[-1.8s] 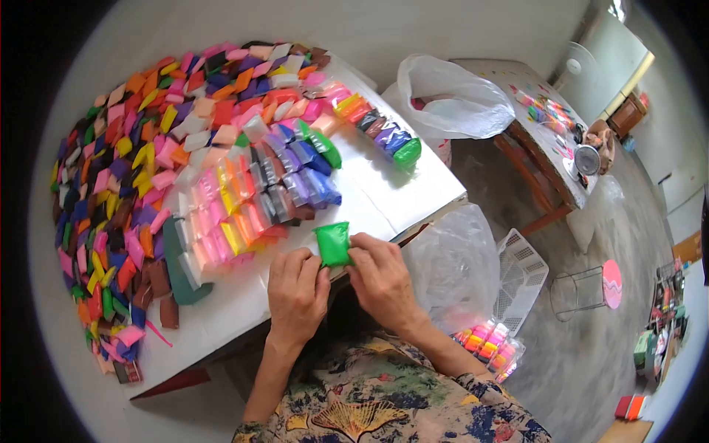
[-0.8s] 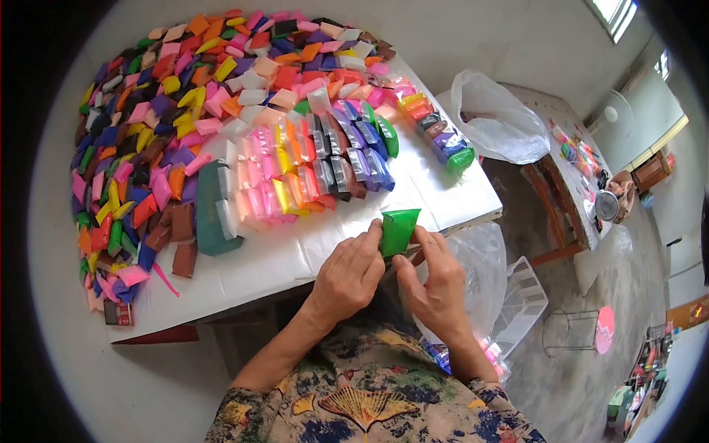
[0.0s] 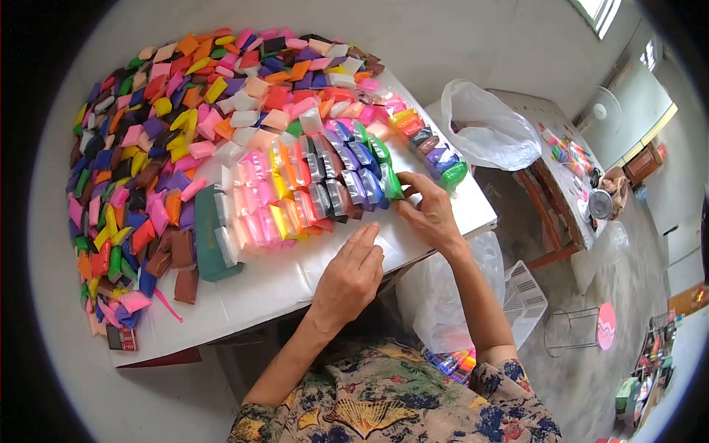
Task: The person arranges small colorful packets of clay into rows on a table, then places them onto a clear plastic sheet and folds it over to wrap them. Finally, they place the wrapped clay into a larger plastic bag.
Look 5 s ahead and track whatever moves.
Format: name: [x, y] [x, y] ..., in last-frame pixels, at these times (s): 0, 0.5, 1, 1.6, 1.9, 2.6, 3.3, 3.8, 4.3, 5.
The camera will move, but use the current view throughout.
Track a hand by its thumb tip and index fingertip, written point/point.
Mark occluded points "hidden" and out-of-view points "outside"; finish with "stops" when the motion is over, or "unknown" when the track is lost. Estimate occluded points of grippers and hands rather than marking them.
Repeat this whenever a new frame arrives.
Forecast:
clear plastic wrapping sheet: hidden hidden hidden hidden hidden hidden [480, 285] [493, 299] [490, 309] [496, 306]
left hand: [377, 261]/[378, 249] [378, 259]/[375, 248] [380, 257]/[381, 248] [382, 252]/[387, 245] [380, 251]/[388, 242] [375, 256]/[386, 242] [373, 260]/[384, 244] [376, 256]/[386, 242] [453, 326]/[473, 291] [485, 292]/[484, 294]
right hand: [399, 200]/[399, 177] [395, 193]/[399, 182] [492, 237]/[494, 226] [451, 304]/[451, 301] [439, 288]/[439, 286] [434, 281]/[434, 282] [472, 287]/[472, 290] [504, 291]/[503, 294] [513, 300]/[511, 306] [522, 329]/[536, 321]

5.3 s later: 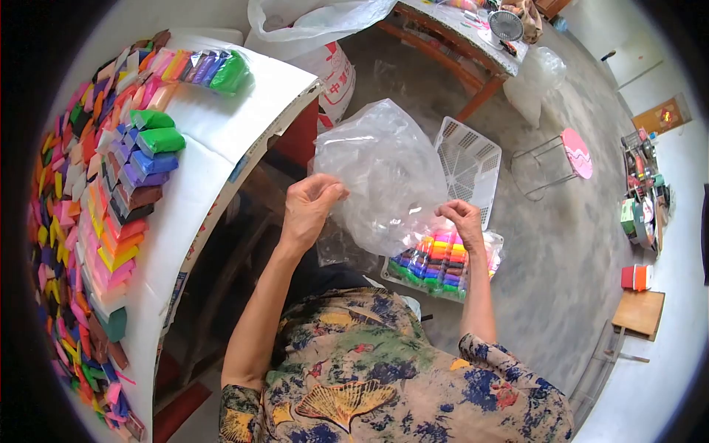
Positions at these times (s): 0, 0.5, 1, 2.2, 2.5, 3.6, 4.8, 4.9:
clear plastic wrapping sheet: [382, 216] [344, 217] [336, 240] [417, 322] [419, 323] [227, 274] [187, 293] [190, 288]
left hand: [342, 186]/[345, 189] [314, 200]/[317, 203] [311, 243]/[315, 226] [364, 354]/[349, 307] [347, 341]/[340, 316] [243, 341]/[228, 329] [204, 292]/[157, 276] [191, 296]/[151, 284]
right hand: [439, 211]/[438, 209] [463, 212]/[462, 212] [427, 197]/[429, 200] [440, 279]/[453, 273] [438, 279]/[471, 276] [251, 389]/[156, 398] [208, 150]/[209, 138] [200, 162]/[200, 154]

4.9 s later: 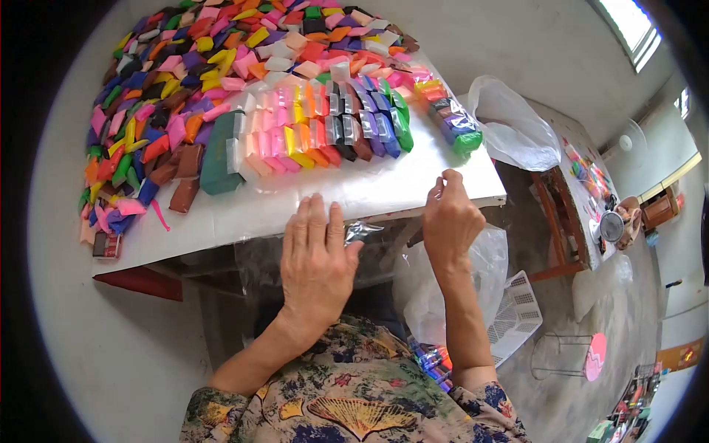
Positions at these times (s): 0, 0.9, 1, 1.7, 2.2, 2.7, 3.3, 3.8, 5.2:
green clay packet: [402, 130] [402, 130] [402, 130] [402, 130] [402, 130] [402, 130] [402, 130] [404, 133] [426, 200]
blue clay packet: [388, 134] [388, 134] [388, 134] [388, 134] [388, 134] [388, 134] [388, 134] [388, 134] [411, 213]
clear plastic wrapping sheet: [354, 238] [328, 229] [325, 231] [333, 228] [335, 230] [336, 232] [324, 229] stops
left hand: [355, 244]/[333, 204] [321, 224]/[284, 190] [311, 222]/[270, 193] [307, 228]/[277, 193] [301, 220]/[280, 186] [348, 233]/[340, 186] [355, 229]/[360, 185] [363, 226]/[356, 188] [371, 217]/[376, 174]
right hand: [437, 182]/[445, 179] [327, 233]/[341, 195] [341, 222]/[365, 182] [364, 210]/[392, 178] [367, 208]/[390, 177] [368, 218]/[385, 183] [402, 159]/[415, 136] [391, 141]/[401, 114] [415, 227]/[439, 200]

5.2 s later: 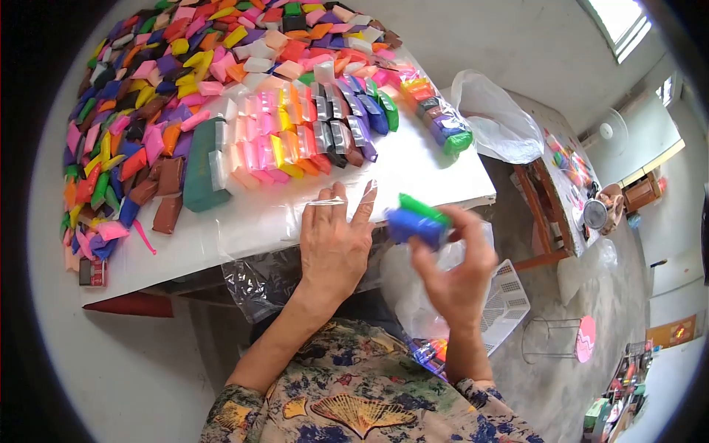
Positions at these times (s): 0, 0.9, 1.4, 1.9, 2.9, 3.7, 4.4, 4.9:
green clay packet: [425, 210] [405, 193] [405, 187] [406, 184] hidden [408, 185] stops
blue clay packet: [414, 227] [393, 200] [391, 192] [394, 189] stops
purple clay packet: [362, 138] [362, 138] [362, 138] [362, 138] [358, 131] [411, 118] [393, 202] [384, 193]
brown clay packet: [346, 143] [346, 143] [346, 143] [346, 143] [341, 137] [385, 124] [388, 222] [372, 203]
left hand: [367, 226]/[371, 183] [351, 230]/[359, 196] [374, 241]/[380, 205] [382, 225]/[382, 188] [381, 228]/[381, 194] [370, 231]/[381, 195] [348, 222]/[362, 182] [358, 215]/[356, 203]
right hand: [417, 240]/[441, 211] [394, 216]/[418, 204] [392, 206]/[420, 200] [396, 209]/[418, 204] [336, 138]/[374, 137] [390, 124]/[412, 117] [392, 230]/[414, 209] [376, 217]/[401, 204]

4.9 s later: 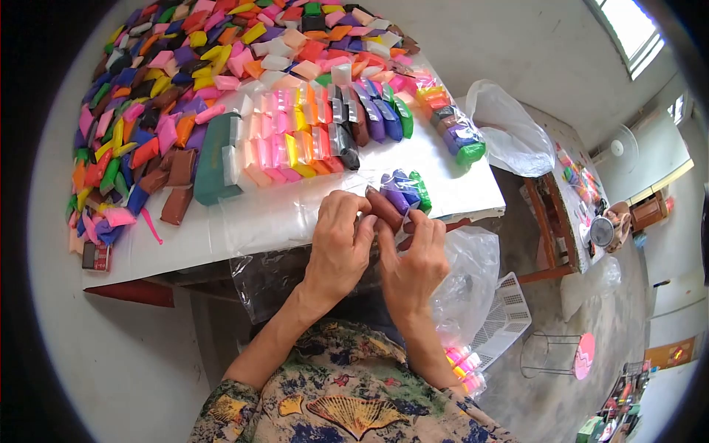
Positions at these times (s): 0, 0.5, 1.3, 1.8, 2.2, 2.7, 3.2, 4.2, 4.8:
purple clay packet: [395, 199] [394, 189] hidden hidden [383, 189] stops
brown clay packet: [383, 208] [380, 198] hidden hidden [366, 189] stops
black clay packet: [345, 146] [345, 146] [338, 138] [336, 138] [399, 115] [379, 217] [365, 201] [340, 187] [340, 187]
red clay packet: [327, 150] [327, 150] [324, 149] [327, 145] [377, 128] [380, 239] [356, 213] [352, 196] [347, 188]
left hand: [368, 220]/[367, 207] [363, 221]/[365, 196] [375, 238]/[371, 199] [373, 237]/[370, 205] [373, 234]/[368, 195] [349, 241]/[351, 205] [337, 229]/[337, 204] [339, 232]/[338, 194] [343, 232]/[343, 214]
right hand: [386, 222]/[411, 211] [376, 225]/[392, 215] [326, 143]/[361, 140] [339, 150]/[350, 151] [371, 127]/[398, 115] [378, 249]/[404, 226] [357, 223]/[383, 208] [364, 214]/[378, 207] [299, 152]/[326, 153]

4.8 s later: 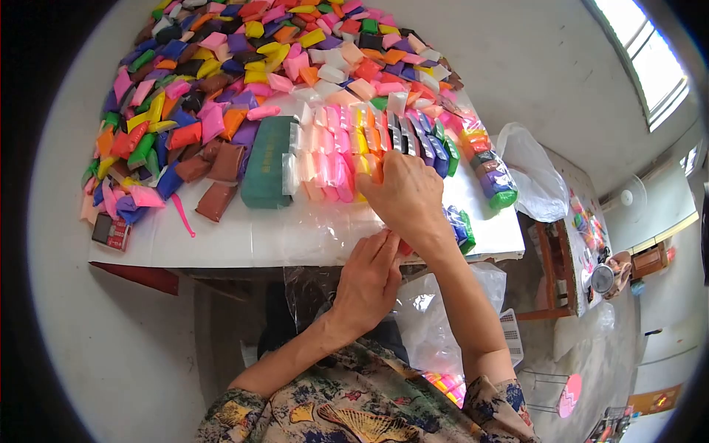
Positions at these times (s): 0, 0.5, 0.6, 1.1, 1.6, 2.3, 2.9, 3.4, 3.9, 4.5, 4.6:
orange clay packet: [376, 168] [429, 160] [443, 210] [408, 235] [389, 226] [391, 226] [385, 217] [389, 223] stops
yellow clay packet: [361, 174] [417, 181] [432, 231] [401, 253] [377, 232] [375, 226] stops
left hand: [394, 260]/[398, 243] [384, 263]/[391, 229] [382, 261]/[393, 228] [374, 250]/[382, 219] [359, 247]/[362, 209] [368, 253]/[362, 220] [370, 253]/[366, 218] [367, 254]/[359, 205] [369, 253]/[367, 208] [389, 251]/[381, 211] [390, 251]/[377, 209]
right hand: [362, 177]/[385, 181] [426, 185]/[443, 173] [430, 242]/[450, 223] [404, 262]/[425, 243] [378, 250]/[399, 251] [393, 257]/[407, 239] [382, 248]/[395, 205] [387, 243]/[409, 223] [432, 220]/[431, 198] [430, 206]/[437, 202] [430, 209]/[436, 202]

